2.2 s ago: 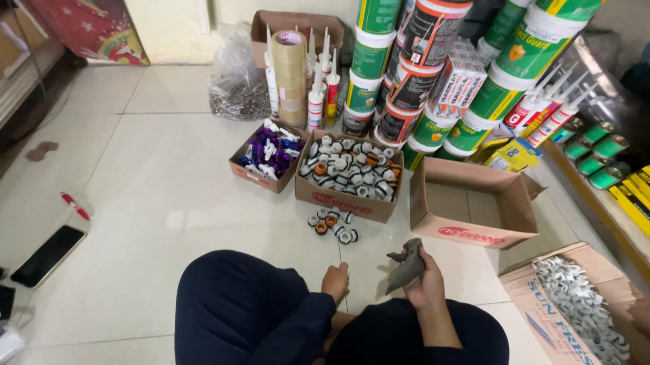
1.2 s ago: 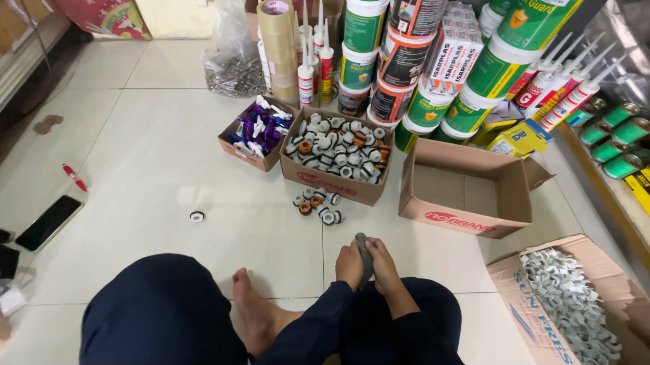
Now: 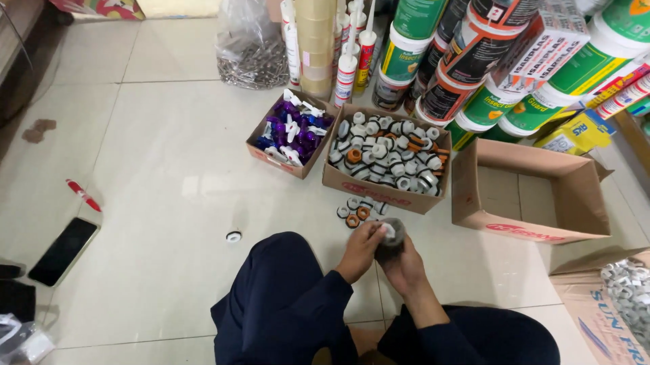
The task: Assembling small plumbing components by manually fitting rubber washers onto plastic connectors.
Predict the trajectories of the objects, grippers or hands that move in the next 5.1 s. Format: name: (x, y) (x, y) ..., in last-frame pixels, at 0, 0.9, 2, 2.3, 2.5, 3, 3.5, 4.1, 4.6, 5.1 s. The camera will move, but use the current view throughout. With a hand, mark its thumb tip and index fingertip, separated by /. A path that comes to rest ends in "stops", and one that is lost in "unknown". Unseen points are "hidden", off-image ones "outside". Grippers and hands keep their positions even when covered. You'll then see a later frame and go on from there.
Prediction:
grey wiping cloth: (391, 243) (421, 268) (405, 226) (383, 236) (404, 236) (395, 244) (408, 241) (439, 264) (435, 265) (429, 269)
white connector with black washer: (387, 232) (331, 157) hidden hidden hidden hidden hidden hidden hidden hidden
white connector with black washer: (234, 236) (234, 236) (388, 225) (376, 234) (397, 237) (384, 235) (400, 229) (344, 156) hidden hidden
left hand: (383, 227)/(388, 228) (331, 152)/(323, 149) (388, 220)/(385, 218) (378, 228)/(380, 230) (400, 237)/(396, 231) (390, 229)/(393, 231) (400, 230)/(395, 228) (348, 159)/(336, 152) (380, 177)/(379, 177) (373, 244)/(376, 241)
right hand: (398, 228)/(380, 222) (433, 253)/(423, 265) (426, 203)/(411, 207) (388, 235)/(384, 225) (410, 227)/(405, 221) (391, 239)/(398, 235) (419, 233)/(411, 221) (446, 255)/(442, 251) (442, 255)/(438, 253) (434, 259)/(430, 257)

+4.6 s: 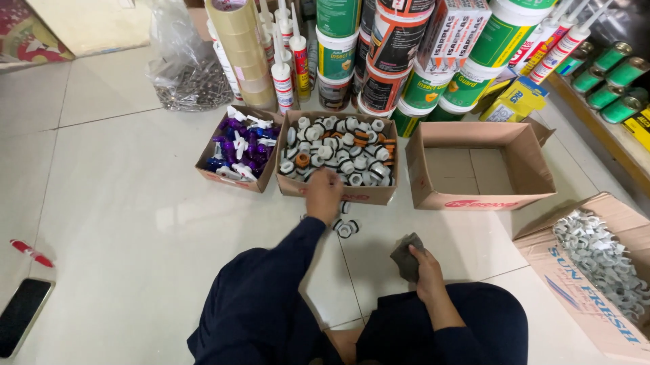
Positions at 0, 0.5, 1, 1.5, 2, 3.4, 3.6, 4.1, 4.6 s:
grey wiping cloth: (407, 257) (401, 262) (375, 245) (366, 261) (363, 229) (390, 271) (390, 268) (353, 245) (357, 258)
white connector with black washer: (344, 230) (346, 229) (358, 238) (357, 239) (349, 235) hidden hidden hidden hidden
white connector with black washer: (352, 226) (352, 226) hidden hidden hidden (350, 236) (361, 234) (343, 241) (352, 239)
left hand: (337, 180)/(337, 179) (347, 247)/(350, 243) (365, 246)/(359, 228) (370, 247)/(361, 228) (348, 228)/(362, 233) (348, 254)/(356, 247) (373, 237)/(370, 229) (361, 245)/(358, 229) (359, 241)/(359, 224)
right hand: (411, 245)/(409, 244) (403, 251)/(401, 250) (382, 242)/(374, 229) (377, 224)/(352, 233) (360, 244)/(354, 224) (392, 256)/(386, 256) (392, 251)/(391, 250) (350, 238)/(349, 224) (366, 233)/(356, 240)

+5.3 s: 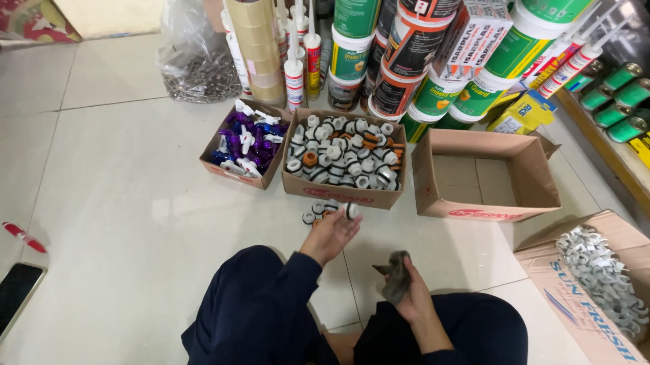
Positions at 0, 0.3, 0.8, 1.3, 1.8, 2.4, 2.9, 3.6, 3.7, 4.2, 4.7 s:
grey wiping cloth: (395, 277) (392, 279) (385, 277) (386, 274) (376, 260) (382, 259) (374, 259) (362, 263) (370, 268) (363, 256) (382, 283)
white connector with black washer: (350, 211) (356, 143) hidden hidden hidden hidden hidden hidden hidden hidden hidden
orange connector with black washer: (317, 222) (317, 222) (317, 221) (344, 228) (365, 247) (363, 235) (366, 250) (346, 240) (346, 244) (350, 254) (338, 169)
left hand: (343, 207)/(345, 212) (357, 145)/(347, 140) (316, 218)/(314, 214) (358, 235)/(345, 222) (375, 262)/(367, 236) (370, 247)/(361, 224) (372, 265)/(367, 238) (337, 226)/(352, 233) (338, 223)/(353, 242) (343, 231)/(354, 248) (333, 159)/(333, 162)
right hand: (405, 257)/(398, 257) (402, 258)/(395, 261) (392, 258)/(385, 257) (398, 255)/(387, 256) (378, 235)/(370, 225) (390, 235)/(385, 240) (378, 237)/(377, 232) (367, 264)/(358, 252) (381, 254)/(380, 241) (361, 259)/(356, 239) (393, 262)/(388, 259)

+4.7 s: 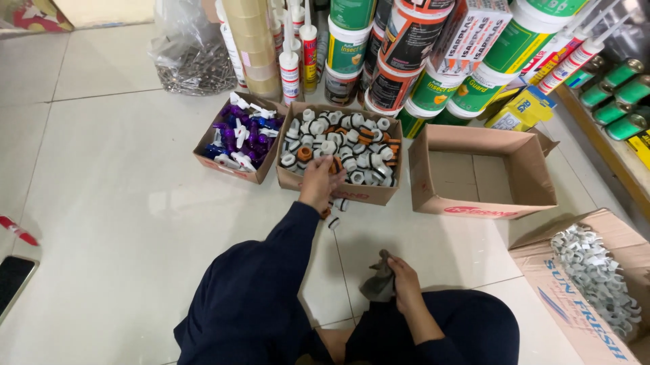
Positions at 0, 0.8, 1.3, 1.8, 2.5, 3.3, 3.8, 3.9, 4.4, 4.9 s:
grey wiping cloth: (379, 280) (375, 283) (376, 230) (384, 249) (371, 239) (392, 277) (387, 278) (386, 278) (394, 259) (371, 240)
orange connector with black washer: (334, 165) (343, 121) stops
white connector with black washer: (333, 222) (336, 220) (358, 239) (362, 234) (347, 227) (351, 157) hidden hidden hidden hidden
white connector with black washer: (302, 211) (302, 211) (302, 211) (302, 211) (302, 211) (303, 211) (304, 212) (308, 218) (360, 221) (349, 241)
left hand: (329, 155)/(329, 158) (336, 237)/(340, 225) (367, 246)/(370, 231) (372, 245)/(368, 223) (338, 219)/(359, 228) (347, 144)/(343, 148) (307, 221)/(308, 211) (319, 230)/(317, 217) (366, 228)/(358, 224) (369, 241)/(361, 228)
right hand: (390, 258)/(385, 256) (382, 261)/(376, 259) (370, 244)/(363, 227) (399, 233)/(400, 218) (370, 253)/(356, 238) (395, 265)/(397, 261) (391, 264)/(388, 261) (390, 264)/(386, 259) (400, 247)/(396, 239) (363, 240)/(365, 239)

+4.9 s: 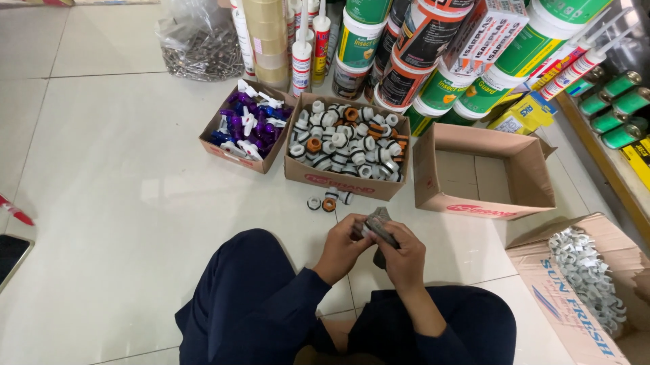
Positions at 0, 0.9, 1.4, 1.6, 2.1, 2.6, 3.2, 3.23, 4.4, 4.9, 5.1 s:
grey wiping cloth: (380, 231) (393, 259) (397, 274) (394, 272) (390, 269) (388, 253) (395, 256) (396, 258) (382, 277) (375, 277) (372, 277)
white connector with black washer: (361, 231) (376, 227) (329, 165) hidden hidden hidden hidden hidden hidden hidden hidden
white connector with black washer: (314, 204) (314, 204) (322, 197) (324, 195) (348, 229) (382, 244) (382, 236) (381, 235) (344, 137) hidden hidden
white connector with black washer: (332, 194) (332, 194) (332, 194) (332, 194) (332, 194) (332, 194) (332, 194) (332, 194) (332, 194) (332, 198) (330, 210)
left hand: (376, 233)/(369, 220) (389, 237)/(386, 221) (341, 168)/(324, 165) (328, 195)/(331, 203) (356, 236)/(342, 229) (392, 254)/(381, 240) (391, 245)/(384, 223) (390, 245)/(383, 223) (342, 136)/(341, 130) (334, 213)/(338, 201) (336, 232)/(338, 225)
right hand: (372, 231)/(375, 230) (398, 226)/(400, 235) (397, 254)/(398, 254) (393, 253)/(394, 251) (386, 252)/(389, 250) (389, 226)/(376, 226) (389, 238)/(396, 242) (395, 235)/(397, 239) (380, 253)/(375, 254) (370, 258)/(369, 262) (366, 259)/(367, 261)

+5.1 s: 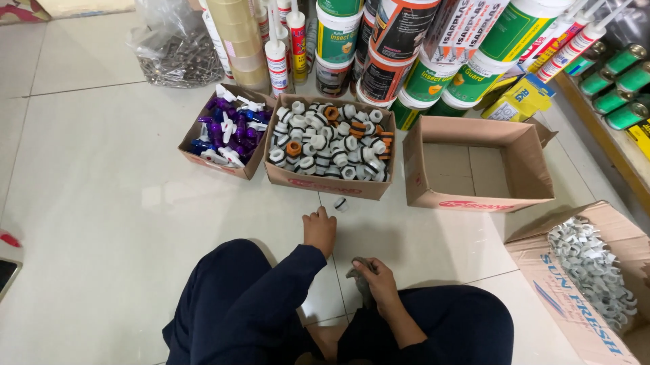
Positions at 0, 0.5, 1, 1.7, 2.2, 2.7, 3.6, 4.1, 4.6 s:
grey wiping cloth: (362, 281) (374, 260) (368, 242) (368, 263) (382, 284) (372, 279) (368, 284) (376, 250) (359, 246)
white connector with black washer: (319, 212) (346, 226) (350, 239) (363, 245) (317, 199) (285, 129) hidden hidden hidden
orange connector with black washer: (317, 217) (317, 232) (317, 248) stops
white connector with black washer: (340, 204) (340, 204) (340, 204) (340, 204) (340, 204) (340, 204) (317, 208) (339, 216) (350, 230)
left hand: (327, 234)/(328, 226) (336, 212)/(353, 224) (342, 224)/(348, 237) (370, 252)/(365, 233) (327, 205)/(313, 193) (286, 138)/(287, 123) (318, 238)/(322, 216) (350, 226)/(343, 208) (354, 232)/(352, 217)
right hand: (355, 262)/(356, 264) (384, 239)/(379, 237) (356, 257)/(352, 241) (377, 230)/(367, 218) (387, 260)/(378, 257) (376, 257)/(367, 256) (371, 260)/(363, 258) (390, 227)/(380, 222) (373, 214)/(363, 210)

